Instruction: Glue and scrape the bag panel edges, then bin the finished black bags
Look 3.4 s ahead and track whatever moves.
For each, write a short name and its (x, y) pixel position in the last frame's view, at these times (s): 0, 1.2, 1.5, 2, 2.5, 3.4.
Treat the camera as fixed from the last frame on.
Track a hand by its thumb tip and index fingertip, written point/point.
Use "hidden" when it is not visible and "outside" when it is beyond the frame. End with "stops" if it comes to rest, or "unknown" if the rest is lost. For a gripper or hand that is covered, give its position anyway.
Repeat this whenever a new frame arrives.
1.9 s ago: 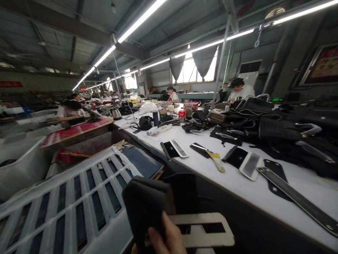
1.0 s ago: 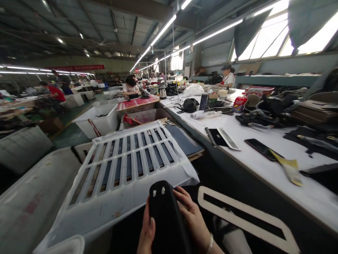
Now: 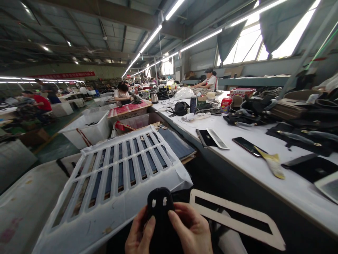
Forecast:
left hand: (150, 217)/(146, 207) (152, 202)/(155, 200) (154, 203)/(157, 203) (155, 202)/(159, 203) (154, 201)/(158, 202) (158, 198)/(161, 194)
right hand: (170, 210)/(169, 207) (169, 206)/(173, 209) (170, 207)/(174, 211) (171, 206)/(175, 209) (169, 207)/(175, 207) (172, 201)/(173, 207)

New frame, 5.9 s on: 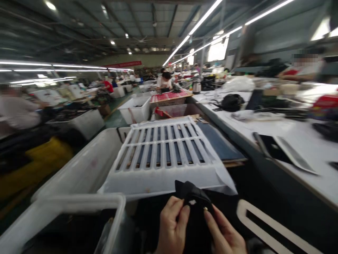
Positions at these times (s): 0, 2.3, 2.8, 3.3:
black handbag with wrapped handle: (195, 219) hidden (43, 239) (43, 239)
left hand: (191, 207)/(196, 217) outside outside outside

